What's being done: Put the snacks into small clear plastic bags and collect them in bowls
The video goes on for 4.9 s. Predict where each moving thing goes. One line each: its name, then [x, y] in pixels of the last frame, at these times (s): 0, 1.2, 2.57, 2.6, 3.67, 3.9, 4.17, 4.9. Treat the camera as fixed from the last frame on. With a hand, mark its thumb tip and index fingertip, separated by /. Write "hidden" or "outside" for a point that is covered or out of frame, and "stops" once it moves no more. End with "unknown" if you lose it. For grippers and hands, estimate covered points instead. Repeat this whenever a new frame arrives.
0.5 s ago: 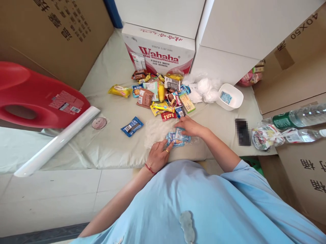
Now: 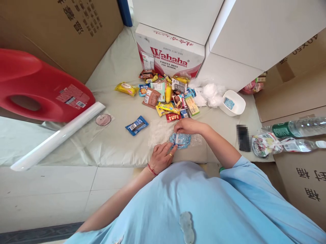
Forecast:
light blue snack packets: [180, 140] [179, 140] [182, 147] [182, 147] [176, 142] [177, 141] [179, 143] [170, 140]
clear plastic wrap: [171, 135] [175, 136] [185, 143] [185, 143] [176, 143] [178, 142] [179, 143] [170, 140]
left hand: [172, 152]/[179, 146] [171, 147]/[175, 141] [176, 145]/[180, 141] [176, 145]/[180, 141] [169, 134]/[163, 130] [174, 142]/[175, 142] [177, 153]/[181, 147] [170, 157]/[177, 151]
right hand: [179, 132]/[176, 135] [177, 136]/[175, 134] [184, 133]/[185, 132] [185, 131]/[186, 130] [177, 150]/[169, 147] [176, 151]/[171, 150] [187, 151]/[181, 148] [169, 139]/[169, 140]

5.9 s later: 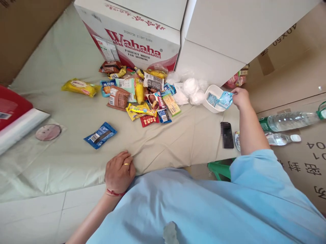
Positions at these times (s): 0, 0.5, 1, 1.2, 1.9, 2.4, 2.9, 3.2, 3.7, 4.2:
light blue snack packets: [225, 100] [214, 101] stops
clear plastic wrap: [225, 100] [214, 101] hidden hidden hidden hidden hidden hidden hidden hidden
clear plastic wrap: hidden hidden [181, 98] [172, 128] [154, 141] [154, 149] [165, 145] [163, 142] [167, 139] [163, 147]
left hand: [130, 162]/[134, 159] [129, 162]/[133, 159] [121, 163]/[123, 161] [130, 154]/[136, 152] [145, 137]/[145, 140] [146, 143]/[143, 146] [165, 152]/[161, 147] [160, 143]/[159, 144] [174, 149]/[173, 147] [165, 138]/[160, 135]
right hand: [233, 89]/[229, 93] [223, 92]/[220, 91] [186, 103]/[185, 104] [184, 123]/[186, 123] [176, 140]/[178, 140] [169, 134]/[171, 134] [173, 128]/[175, 134] [173, 137]/[173, 129] [172, 137]/[173, 130] [175, 140]/[171, 134]

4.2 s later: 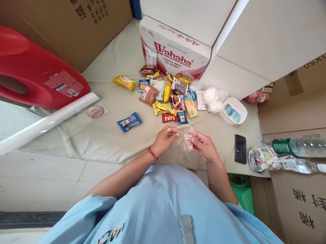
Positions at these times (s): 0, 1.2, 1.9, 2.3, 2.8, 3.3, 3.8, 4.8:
clear plastic wrap: [185, 138] [170, 140] [177, 145] [179, 149] [179, 149] [179, 149] [179, 149] [177, 144]
small dark blue snack packet: [182, 117] [182, 117] [182, 117] [182, 117] [190, 113] [167, 116] [179, 136] [174, 142]
small red snack packet: [170, 118] [170, 118] [170, 118] [170, 118] [170, 118] [170, 127] [171, 138] hidden
left hand: [182, 135]/[177, 131] [139, 130]/[129, 121] [141, 162]/[149, 160] [175, 143]/[174, 138] [177, 159]/[181, 146] [174, 158]/[178, 145] [164, 147]/[171, 132] [147, 144]/[147, 146]
right hand: [191, 138]/[188, 133] [197, 131]/[198, 128] [206, 139]/[206, 138] [187, 110]/[188, 111] [188, 119]/[187, 108] [171, 120]/[170, 112] [181, 142]/[174, 132] [193, 143]/[192, 145]

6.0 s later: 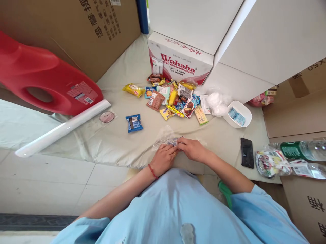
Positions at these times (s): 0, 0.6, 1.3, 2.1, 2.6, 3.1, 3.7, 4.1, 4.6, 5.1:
clear plastic wrap: [173, 142] [175, 146] [183, 144] [188, 148] [173, 138] [184, 133] [237, 107] hidden hidden hidden
small dark blue snack packet: [173, 142] [175, 145] [182, 143] [186, 146] [175, 139] [185, 134] [238, 106] stops
clear plastic wrap: hidden hidden hidden hidden hidden hidden hidden hidden [216, 106] [184, 143]
left hand: [175, 154]/[183, 149] [153, 131]/[153, 130] [174, 145]/[181, 141] [180, 149]/[187, 143] [170, 153]/[180, 146] [162, 151]/[166, 153] [163, 150]/[167, 150] [162, 151]/[166, 151] [157, 151]/[162, 153] [184, 136]/[180, 138]
right hand: [182, 149]/[177, 150] [177, 155]/[174, 157] [182, 154]/[173, 153] [196, 155]/[197, 156] [178, 139]/[177, 138] [187, 138]/[186, 135] [241, 108]/[242, 106] [244, 104]/[243, 102] [220, 104]/[218, 105] [188, 144]/[188, 144]

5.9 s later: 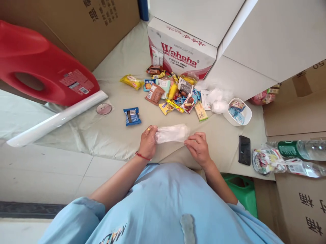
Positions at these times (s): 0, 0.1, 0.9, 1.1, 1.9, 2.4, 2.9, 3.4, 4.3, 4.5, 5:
clear plastic wrap: [172, 134] [169, 135] [182, 136] [179, 134] [180, 135] [183, 130] [175, 132] [179, 133] [180, 133] [174, 135] [174, 135]
red and white chocolate biscuit packet: [189, 103] [189, 103] [189, 103] [189, 103] [189, 103] [189, 103] [189, 103] [189, 103] [189, 103] [188, 104] [202, 110]
left hand: [158, 125]/[156, 133] [154, 124]/[153, 131] [176, 133]/[173, 136] [165, 126]/[161, 130] [161, 125]/[158, 126] [184, 131]/[178, 129] [155, 129]/[152, 125] [164, 138]/[169, 129] [164, 134]/[167, 134] [160, 139]/[164, 134] [160, 145]/[164, 131]
right hand: [186, 143]/[181, 144] [190, 146]/[185, 148] [206, 147]/[203, 145] [204, 139]/[204, 138] [191, 130]/[192, 131] [183, 136]/[183, 138] [197, 139]/[197, 142] [176, 149]/[177, 141] [164, 156]/[160, 151] [190, 113]/[182, 108] [194, 116]/[199, 109]

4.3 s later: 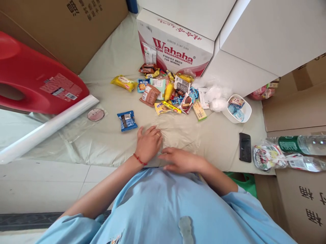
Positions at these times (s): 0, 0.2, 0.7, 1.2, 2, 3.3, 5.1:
clear plastic wrap: [179, 138] [173, 141] [173, 141] [173, 141] [173, 141] [167, 137] [250, 103]
red and white chocolate biscuit packet: [186, 104] [186, 103] [201, 110] [174, 139] [173, 137] [167, 135] [249, 104]
left hand: [163, 137]/[166, 137] [159, 142]/[163, 136] [159, 148]/[163, 133] [148, 158]/[156, 145] [140, 129]/[137, 124] [162, 134]/[161, 134] [150, 148]/[153, 147]
right hand: [165, 161]/[159, 155] [189, 114]/[180, 108] [194, 116]/[198, 109] [176, 153]/[174, 135] [190, 123]/[191, 119] [170, 145]/[162, 142] [255, 104]/[251, 102]

